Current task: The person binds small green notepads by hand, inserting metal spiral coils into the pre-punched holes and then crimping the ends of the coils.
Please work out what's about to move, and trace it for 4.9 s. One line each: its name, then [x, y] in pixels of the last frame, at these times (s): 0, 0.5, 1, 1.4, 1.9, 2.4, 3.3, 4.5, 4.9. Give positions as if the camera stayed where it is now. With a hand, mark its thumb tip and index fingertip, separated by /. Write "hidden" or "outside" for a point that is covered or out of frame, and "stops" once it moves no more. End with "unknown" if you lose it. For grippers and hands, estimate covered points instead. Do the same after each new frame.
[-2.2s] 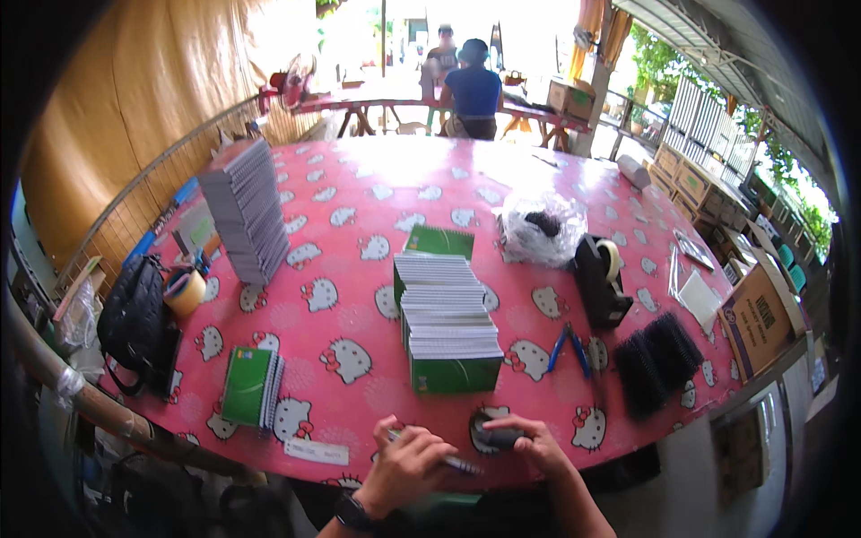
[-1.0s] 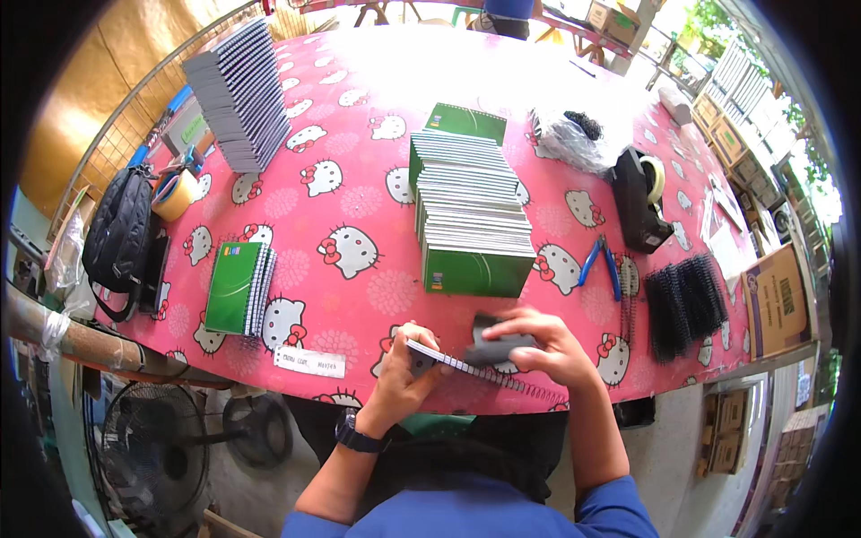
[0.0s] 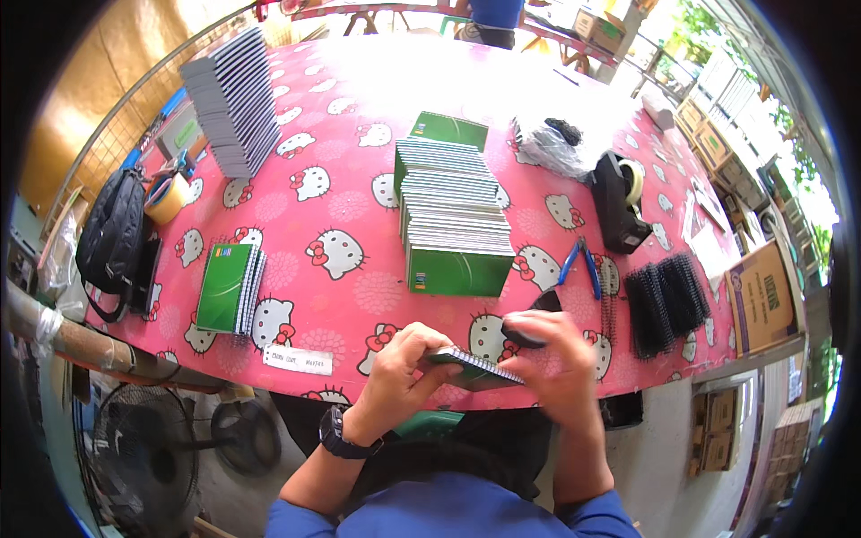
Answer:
small green notepad: [474, 369] [434, 374] [424, 386] [220, 283] [226, 277] stops
small green notepad: [457, 273] [457, 273] [457, 273] [457, 273] [465, 269] [414, 348] [442, 347] [425, 348] [416, 350]
black spiral coil: [482, 363] [434, 369] [415, 371] [248, 284] stops
black spiral coil: hidden hidden hidden hidden hidden hidden [651, 276] [490, 369] [496, 391]
left hand: [459, 369]/[449, 349] [436, 379]/[426, 366] [434, 380]/[414, 366] [199, 305]/[180, 293] [252, 296]/[220, 280] [410, 356]/[398, 332] [449, 352]/[456, 341] [480, 372]/[476, 353] [476, 386]/[470, 362]
right hand: [507, 359]/[518, 324] [425, 382]/[441, 357] [425, 389]/[425, 360] [538, 362]/[538, 328] [505, 256]/[506, 239] [456, 341]/[460, 329] [643, 280]/[641, 264] [508, 361]/[505, 318] [526, 349]/[547, 311]

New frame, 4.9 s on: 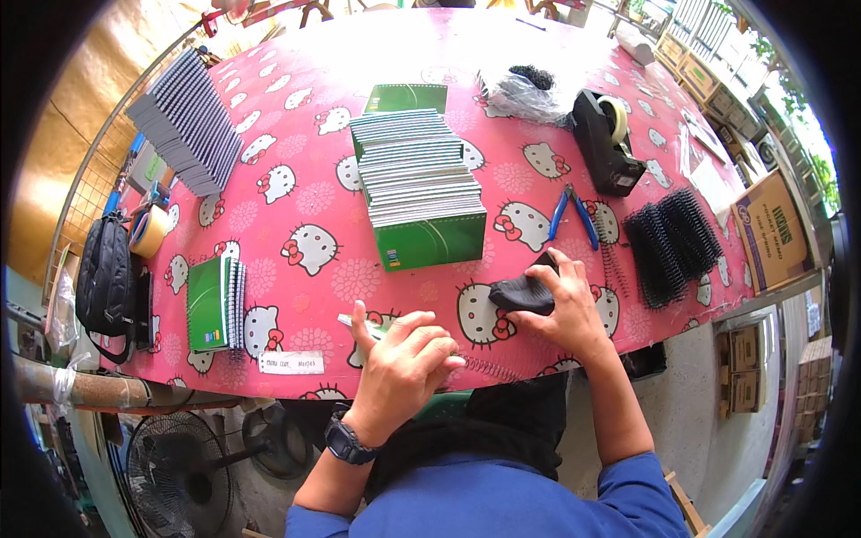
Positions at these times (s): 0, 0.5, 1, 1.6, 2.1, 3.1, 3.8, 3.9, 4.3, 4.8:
small green notepad: [390, 339] [414, 353] [403, 329] [420, 339] [411, 340] [430, 382] [405, 386] [402, 386] [387, 388] [183, 352]
black rubber pad: [525, 292] [505, 356] [471, 343] [457, 313] [416, 330] [537, 291] [537, 291] [537, 291] [537, 291] [530, 294]
black spiral coil: [484, 367] [466, 365] [446, 354] [471, 352] [454, 351] hidden hidden hidden [406, 365] [189, 327]
left hand: [462, 365]/[450, 341] [424, 358]/[420, 351] [420, 340]/[374, 291] [422, 342]/[392, 319] [426, 343]/[392, 319] [436, 366]/[419, 364] [399, 362]/[381, 363] [401, 363]/[383, 364] [386, 360]/[371, 348] [134, 321]/[146, 317]
right hand: [516, 314]/[532, 269] [505, 368]/[476, 346] [483, 352]/[463, 327] [463, 328]/[451, 312] [434, 332]/[419, 315] [439, 378]/[437, 353] [384, 387]/[406, 364] [388, 385]/[406, 364] [395, 385]/[403, 332] [500, 330]/[512, 287]

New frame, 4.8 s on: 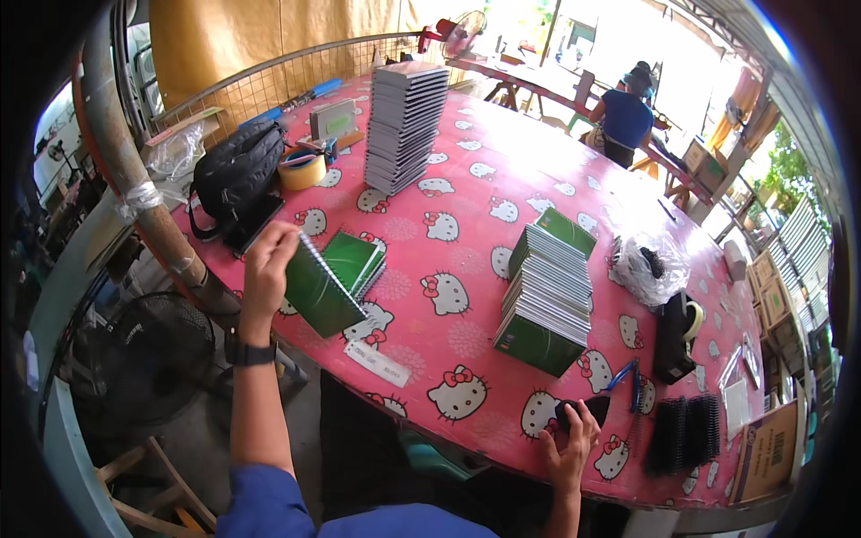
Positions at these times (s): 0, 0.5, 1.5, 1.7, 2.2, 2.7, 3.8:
small green notepad: [320, 286] [353, 286] [344, 270] stops
small green notepad: [538, 347] [538, 347] [530, 368] [528, 376] [537, 375] [531, 368] [542, 387]
black rubber pad: [581, 417] [581, 410] [601, 412] [601, 412] [601, 412] [601, 412] hidden
black spiral coil: [332, 273] [365, 288] stops
black spiral coil: [640, 422] [640, 422] [640, 422] [640, 422] [640, 422] [632, 415] [582, 401]
left hand: [292, 227]/[300, 234] [379, 243]/[381, 244] [507, 359]/[529, 346] [514, 371]/[536, 363] [535, 384]/[565, 381] [534, 375]/[560, 372] [544, 383]/[553, 376]
right hand: [541, 434]/[568, 408] [548, 429]/[567, 407] [552, 377]/[557, 374] [551, 382]/[553, 378] [649, 419]/[653, 420] [630, 415]/[636, 419] [568, 403]/[575, 391]

